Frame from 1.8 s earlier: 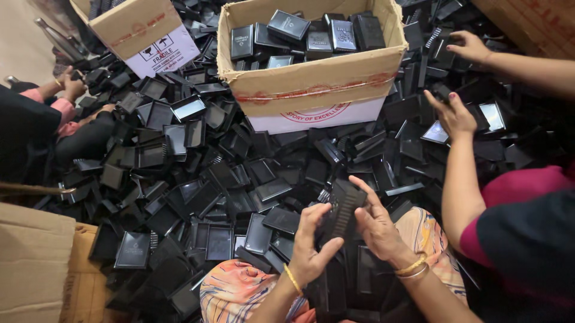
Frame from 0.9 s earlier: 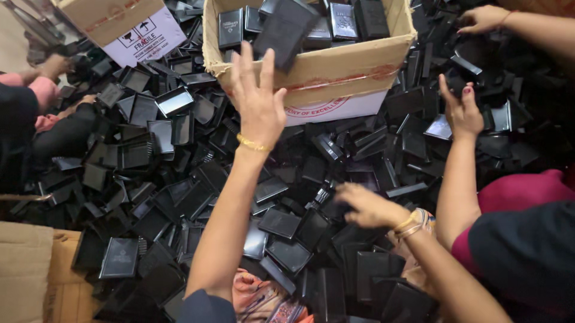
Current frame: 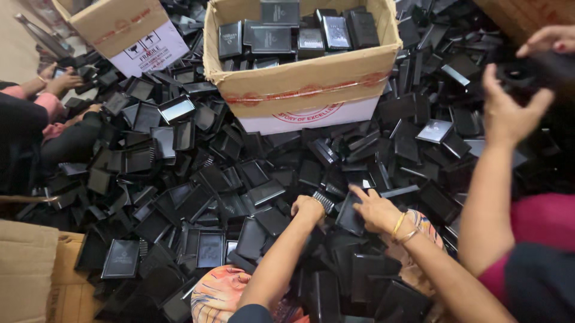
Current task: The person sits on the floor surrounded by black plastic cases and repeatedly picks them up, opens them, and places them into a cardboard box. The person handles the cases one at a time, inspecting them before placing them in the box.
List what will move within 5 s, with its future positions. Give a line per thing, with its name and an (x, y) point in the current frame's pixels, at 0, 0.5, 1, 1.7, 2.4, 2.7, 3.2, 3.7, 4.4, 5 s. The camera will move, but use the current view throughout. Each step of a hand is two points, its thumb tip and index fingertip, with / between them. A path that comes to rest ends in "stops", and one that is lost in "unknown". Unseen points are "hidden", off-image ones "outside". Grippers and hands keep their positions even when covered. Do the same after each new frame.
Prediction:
black plastic case: hidden (307, 200) (327, 216) (325, 207) (235, 50) stops
black plastic case: hidden hidden hidden hidden hidden hidden (252, 172) (268, 184) (324, 219) (318, 202)
left hand: (326, 230)/(313, 218) (308, 222)/(300, 198) (313, 256)/(313, 220) (312, 234)/(306, 212) (312, 158)/(309, 154) (320, 176)/(313, 156) (255, 186)/(246, 170) (271, 206)/(258, 180) (313, 255)/(307, 218) (293, 213)/(290, 196)
right hand: (369, 220)/(359, 209) (368, 226)/(366, 196) (341, 243)/(353, 185) (337, 216)/(335, 187) (315, 191)/(316, 181) (312, 207)/(314, 186) (313, 192)/(306, 166) (345, 202)/(349, 188) (332, 238)/(345, 174) (325, 207)/(324, 192)

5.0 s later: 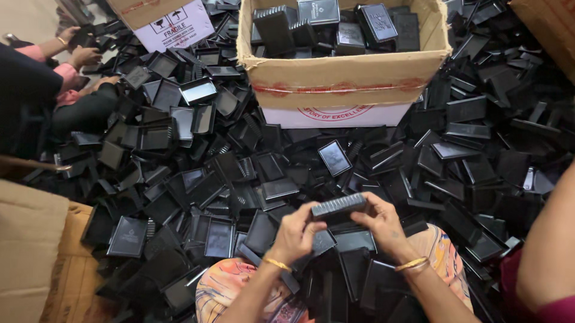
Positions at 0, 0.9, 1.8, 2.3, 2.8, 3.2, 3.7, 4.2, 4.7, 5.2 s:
black plastic case: (339, 207) (322, 34) stops
black plastic case: hidden hidden (283, 179) (329, 206) (329, 199) (292, 22) (262, 41) stops
black plastic case: hidden hidden hidden hidden hidden hidden hidden (364, 194) (351, 190) (340, 200)
left hand: (320, 220)/(320, 202) (331, 156)/(346, 142) (282, 193)/(273, 181) (326, 236)/(318, 199) (317, 219)/(310, 203) (289, 77)/(276, 49) (300, 177)/(307, 161) (315, 186)/(321, 172) (334, 217)/(340, 185) (337, 233)/(333, 200)
right hand: (348, 215)/(349, 199) (359, 207)/(364, 200) (356, 170)/(350, 146) (334, 224)/(332, 177) (344, 199)/(338, 185) (355, 165)/(379, 156) (354, 184)/(350, 153) (368, 180)/(366, 171) (366, 181)/(363, 165) (356, 210)/(360, 169)

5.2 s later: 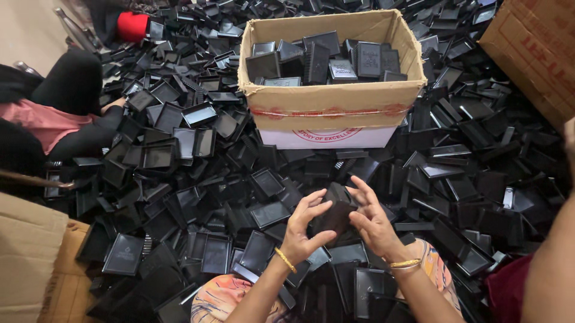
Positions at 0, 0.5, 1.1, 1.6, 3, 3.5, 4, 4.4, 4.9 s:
black plastic case: (335, 211) (327, 206) (279, 43) (266, 46) stops
black plastic case: hidden hidden hidden (353, 179) (334, 203) (308, 49) (293, 47) stops
black plastic case: hidden hidden hidden hidden hidden hidden hidden (387, 186) (351, 191)
left hand: (334, 236)/(330, 205) (323, 223)/(315, 196) (308, 120)/(314, 110) (318, 169)/(320, 160) (320, 215)/(313, 194) (300, 92)/(294, 65) (344, 167)/(337, 153) (361, 159)/(355, 149) (355, 208)/(349, 179)
right hand: (350, 215)/(354, 178) (343, 210)/(341, 185) (352, 153)/(356, 138) (359, 189)/(361, 172) (342, 203)/(340, 185) (346, 162)/(366, 144) (342, 184)/(349, 158) (384, 176)/(388, 165) (360, 206)/(362, 170)

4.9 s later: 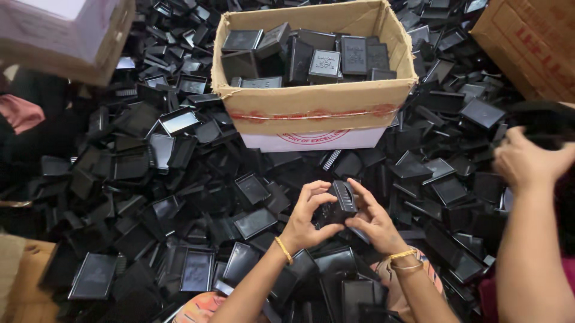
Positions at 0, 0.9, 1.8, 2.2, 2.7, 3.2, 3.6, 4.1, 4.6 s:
black plastic case: (338, 203) (273, 48) (289, 78) stops
black plastic case: hidden hidden (319, 215) (328, 228) (327, 227) (332, 242) (335, 242) (326, 192) (231, 62)
left hand: (342, 229)/(334, 198) (294, 109)/(292, 87) (307, 208)/(314, 190) (325, 258)/(318, 225) (317, 261)/(319, 228) (323, 269)/(327, 235) (329, 255)/(327, 233) (294, 197)/(304, 183) (329, 179)/(327, 170)
right hand: (347, 226)/(349, 182) (322, 227)/(344, 214) (340, 248)/(351, 235) (330, 250)/(344, 210) (329, 243)/(345, 204) (335, 235)/(349, 223) (333, 233)/(353, 229) (366, 207)/(359, 189) (333, 191)/(343, 181)

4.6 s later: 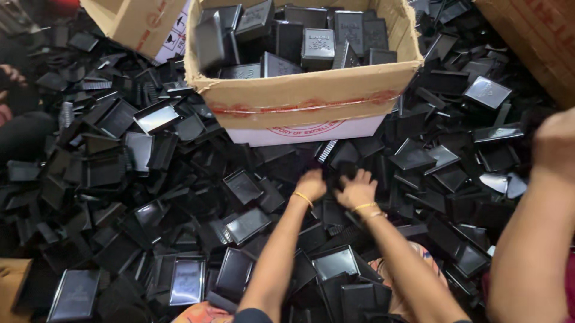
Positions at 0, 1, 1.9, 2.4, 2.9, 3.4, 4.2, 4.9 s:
black plastic case: hidden (334, 209) (289, 222) (265, 208) (287, 218) (315, 231) (321, 220) (325, 231)
black plastic case lid: hidden (352, 210) (321, 268) hidden hidden hidden hidden hidden
left hand: (328, 177)/(325, 167) (339, 246)/(329, 223) (293, 254)/(282, 219) (269, 237)/(250, 207) (289, 254)/(274, 218) (304, 280)/(295, 243) (310, 251)/(298, 231) (326, 271)/(313, 228)
right hand: (333, 191)/(343, 180) (351, 209)/(356, 182) (323, 285)/(316, 255) (349, 253)/(349, 228) (328, 251)/(320, 206) (320, 268)/(314, 210) (338, 227)/(333, 212) (329, 239)/(330, 203)

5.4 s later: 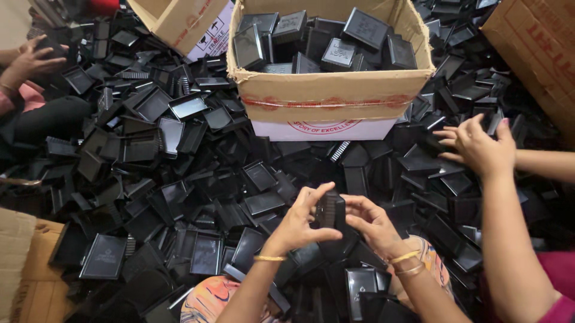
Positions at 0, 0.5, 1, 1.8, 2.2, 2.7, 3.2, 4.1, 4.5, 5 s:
black plastic case: (331, 212) (335, 206) (339, 211) (271, 39) (267, 49) stops
black plastic case: hidden hidden hidden hidden (352, 179) (326, 196) (322, 210) (331, 208) (308, 63) hidden
left hand: (336, 240)/(329, 186) (344, 238)/(328, 181) (344, 240)/(335, 188) (294, 104)/(286, 76) (296, 182)/(300, 179) (320, 207)/(320, 186) (325, 231)/(314, 191) (317, 225)/(315, 200) (286, 112)/(289, 89) (320, 203)/(332, 199)
right hand: (351, 217)/(348, 200) (344, 226)/(348, 196) (345, 210)/(351, 180) (342, 188)/(355, 179) (342, 191)/(355, 188) (325, 218)/(332, 180) (332, 239)/(330, 188) (339, 215)/(341, 189) (396, 227)/(387, 201) (381, 219)/(390, 188)

